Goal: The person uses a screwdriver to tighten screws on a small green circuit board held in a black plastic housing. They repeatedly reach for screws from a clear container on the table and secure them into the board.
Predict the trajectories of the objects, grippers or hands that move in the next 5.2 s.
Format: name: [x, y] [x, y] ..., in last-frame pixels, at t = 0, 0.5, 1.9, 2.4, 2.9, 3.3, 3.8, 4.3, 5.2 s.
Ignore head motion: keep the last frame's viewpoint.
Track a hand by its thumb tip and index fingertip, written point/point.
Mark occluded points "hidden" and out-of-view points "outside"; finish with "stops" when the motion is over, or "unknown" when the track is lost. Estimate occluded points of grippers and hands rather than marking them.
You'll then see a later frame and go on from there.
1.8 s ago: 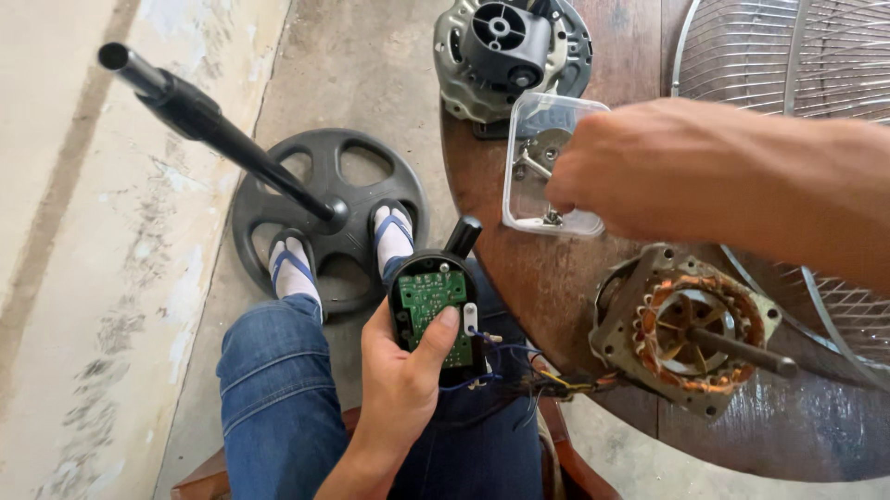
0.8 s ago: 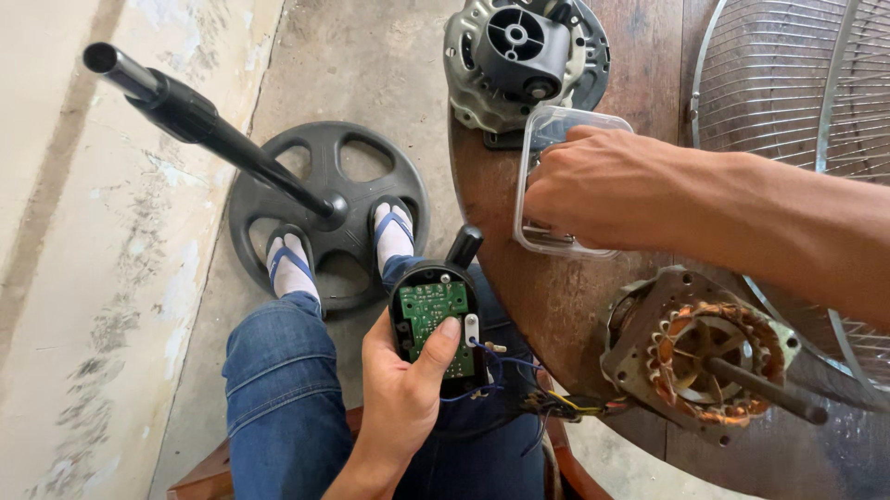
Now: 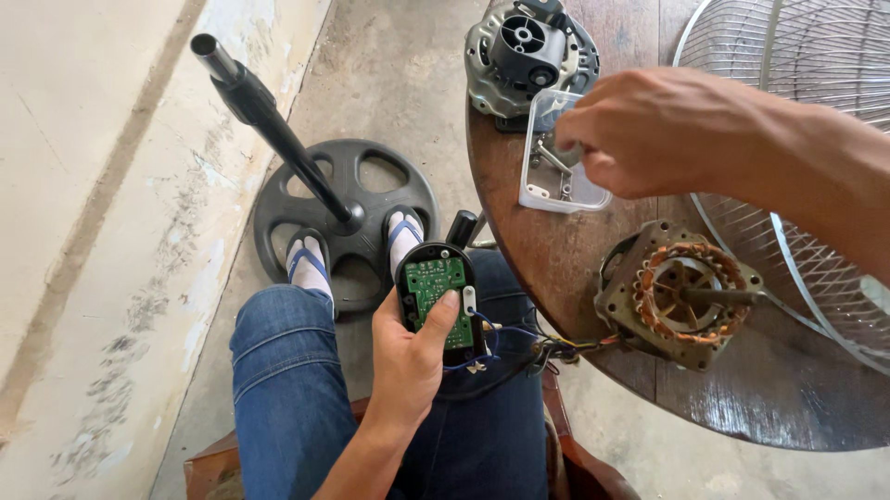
black housing with green circuit board: [438, 301] [403, 323] [441, 305] [442, 297] [431, 302] [411, 305] [402, 311] [390, 316] [332, 301]
black-handled screwdriver: [460, 231] [416, 251] [467, 236] [464, 234] [453, 235] [429, 236] [417, 245] [398, 252] [331, 239]
small white plastic clip: [538, 192] [538, 192] [538, 192] [538, 192] [538, 192] hidden hidden hidden [403, 256]
left hand: [453, 295]/[455, 281] [416, 317]/[420, 306] [453, 301]/[457, 289] [453, 292]/[455, 282] [442, 295]/[444, 287] [422, 299]/[428, 292] [411, 302]/[415, 289] [399, 306]/[406, 295] [339, 294]/[343, 282]
right hand: [605, 153]/[595, 148] [487, 176]/[495, 156] [579, 202]/[602, 216] [540, 194]/[543, 186] [539, 200]/[544, 188] [538, 178]/[542, 173] [549, 164]/[558, 158] [588, 57]/[606, 52] [393, 249]/[394, 256]

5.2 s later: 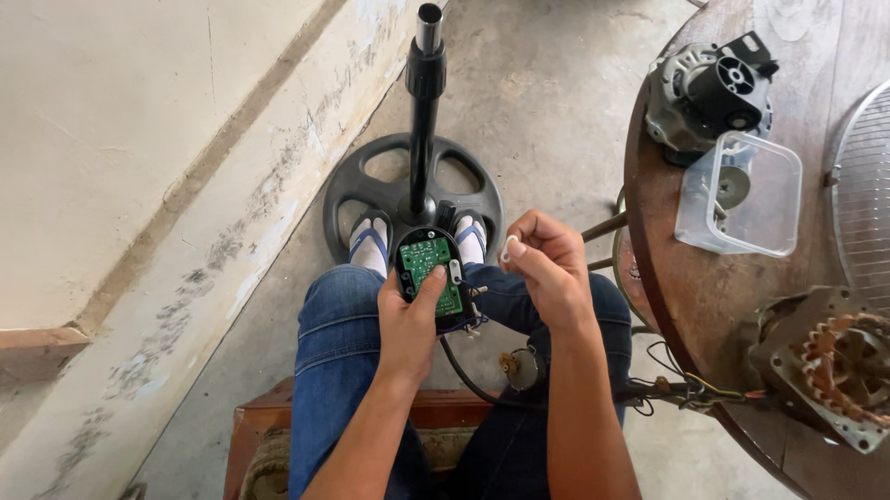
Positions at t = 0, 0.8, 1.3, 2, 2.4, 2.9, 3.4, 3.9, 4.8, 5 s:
black housing with green circuit board: [430, 276] [439, 287] [441, 288] [450, 296] stops
black-handled screwdriver: [445, 217] [455, 228] [456, 229] [465, 236] [466, 238] [467, 240] [469, 243] [466, 239] stops
small white plastic clip: [509, 250] [476, 267] [469, 268] [434, 290] [433, 293] [433, 291] [435, 295] [432, 291] [429, 294] [428, 297]
left hand: [441, 271]/[443, 261] [433, 278]/[450, 272] [403, 277]/[443, 265] [414, 288]/[443, 277] [416, 294]/[442, 279] [418, 295]/[442, 278] [420, 297]/[445, 279] [419, 289]/[444, 288] [413, 287]/[443, 287] [411, 290]/[439, 279]
right hand: [513, 240]/[511, 247] [475, 265]/[480, 272] [469, 266]/[474, 273] [434, 287]/[436, 284] [432, 290]/[437, 285] [433, 292]/[444, 295] [437, 295]/[445, 298] [436, 289]/[446, 291] [442, 302]/[444, 282] [428, 313]/[423, 278]

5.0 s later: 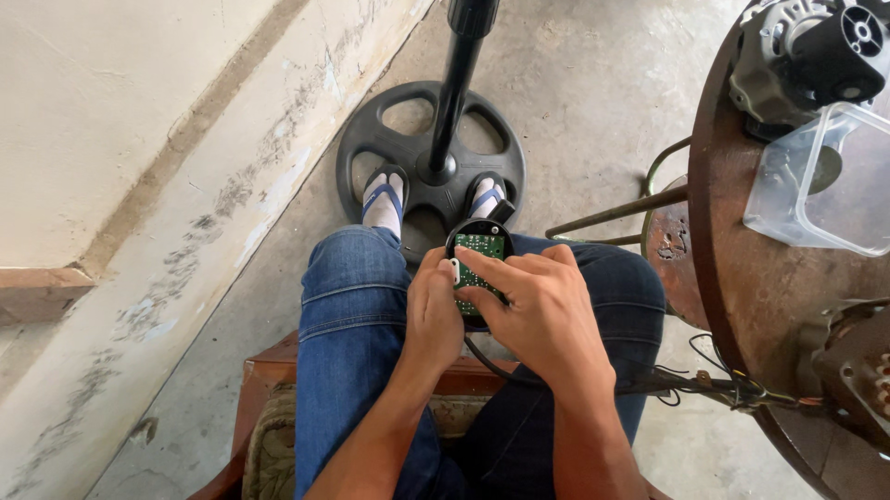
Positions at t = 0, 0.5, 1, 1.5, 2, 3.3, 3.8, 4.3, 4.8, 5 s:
black-handled screwdriver: [501, 212] [504, 217] [492, 210] [484, 202] [489, 206] [508, 223] [514, 221] [505, 219] [496, 217] [494, 217]
small white plastic clip: [455, 271] [462, 277] [512, 261] [509, 326] [478, 320] [464, 278] [461, 274] [456, 269] stops
left hand: [442, 264]/[472, 254] [448, 260]/[474, 261] [452, 248]/[475, 257] [445, 243]/[468, 258] [449, 245]/[468, 260] [448, 274]/[468, 256] [459, 270]/[473, 260] [452, 271]/[467, 256] stops
right hand: [463, 291]/[461, 253] [469, 292]/[472, 265] [519, 259]/[534, 260] [514, 325]/[529, 319] [484, 320]/[495, 313] [469, 266]/[477, 265] [475, 265]/[483, 260] [471, 242]/[482, 227] [467, 266]/[474, 249] [472, 265]/[474, 247]

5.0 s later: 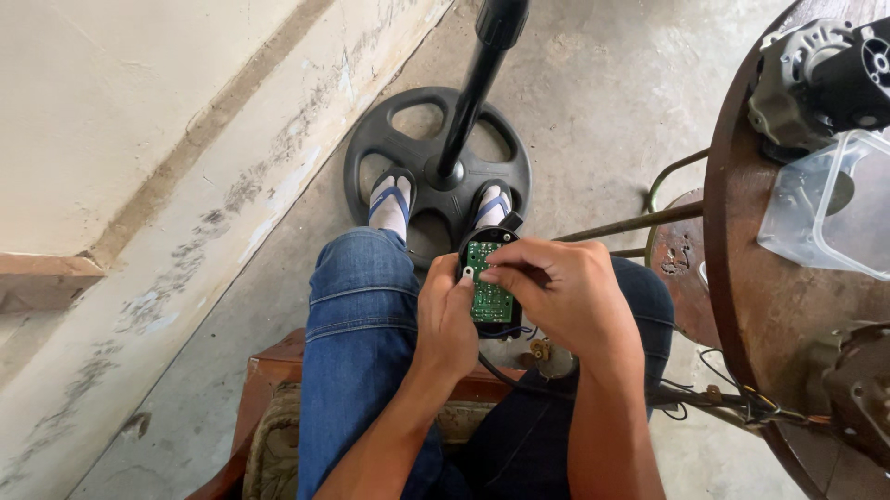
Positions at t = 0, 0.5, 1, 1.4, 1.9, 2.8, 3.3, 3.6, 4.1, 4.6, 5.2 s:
small silver screw: hidden hidden [477, 279] [472, 276] [467, 273] hidden hidden [478, 276] [468, 271] stops
right hand: [490, 270]/[492, 252] [493, 271]/[480, 250] [489, 282]/[479, 265] [484, 282]/[480, 267] [481, 280]/[472, 263] [488, 288]/[481, 275] [491, 278]/[487, 271] [497, 276]/[495, 275] [484, 277]/[492, 279] [557, 214]/[549, 227] [514, 219]/[501, 196]

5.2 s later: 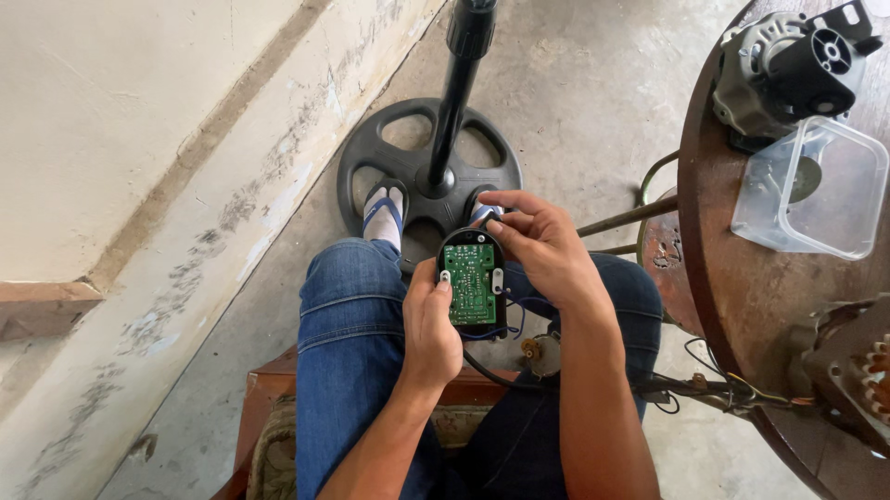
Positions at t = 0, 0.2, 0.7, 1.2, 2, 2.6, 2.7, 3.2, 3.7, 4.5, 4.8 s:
black-handled screwdriver: [487, 218] [506, 219] [555, 258] [499, 274] [478, 277] [473, 277] [473, 275] [469, 273] stops
right hand: [491, 222]/[479, 201] [515, 201]/[506, 186] [596, 275]/[628, 229] [512, 290]/[547, 246] [476, 286]/[507, 254] [481, 282]/[493, 255] [482, 277]/[493, 254] [468, 277]/[481, 254] [473, 272]/[488, 243] [474, 274]/[486, 247] [488, 268]/[490, 247]

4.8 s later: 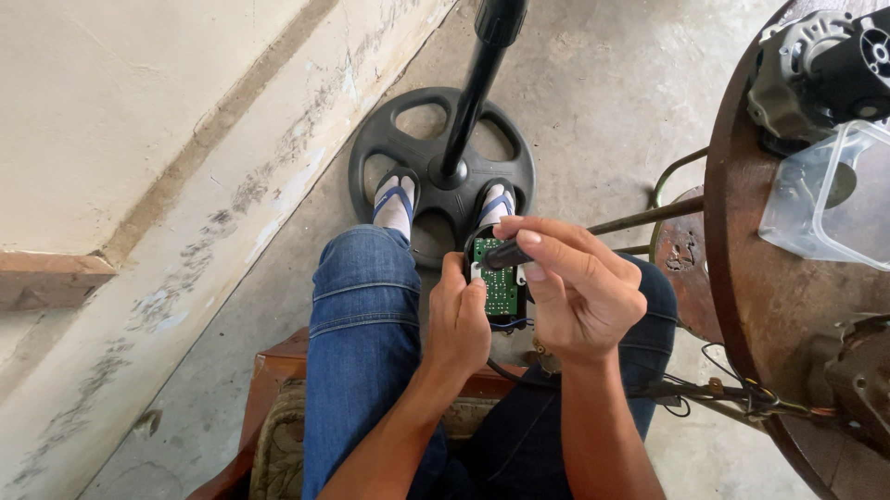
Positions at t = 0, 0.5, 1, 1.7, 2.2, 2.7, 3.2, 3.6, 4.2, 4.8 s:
black housing with green circuit board: [495, 276] [497, 278] [497, 279] [495, 280] [499, 281] [492, 277] [487, 266] [485, 272] [478, 275] [478, 281]
black-handled screwdriver: [505, 256] [498, 264] [495, 270] [503, 264] [508, 272] [535, 304] [541, 331] [535, 336] [528, 347] [529, 355]
small white plastic clip: [476, 272] [476, 272] [475, 273] [474, 273] [481, 276] [478, 277] [475, 281] [471, 287] [464, 292] [466, 300]
small silver screw: [476, 265] hidden hidden [474, 267] [481, 269] [479, 270] [479, 276] [476, 281] [468, 288] [471, 294]
left hand: [474, 278]/[481, 270] [473, 276]/[484, 269] [474, 276]/[484, 269] [471, 278]/[482, 271] [481, 280]/[486, 274] [480, 282]/[474, 264] [471, 287]/[465, 247] [466, 294]/[464, 250] [458, 300]/[454, 257] [462, 305]/[454, 266]
right hand: [519, 257]/[524, 235] [509, 271]/[516, 254] [498, 274]/[509, 267] [508, 264]/[524, 264] [501, 280]/[518, 262] [547, 327]/[554, 304] [543, 342]/[557, 325] [531, 351]/[551, 328] [523, 359]/[541, 344] [524, 366]/[541, 358]

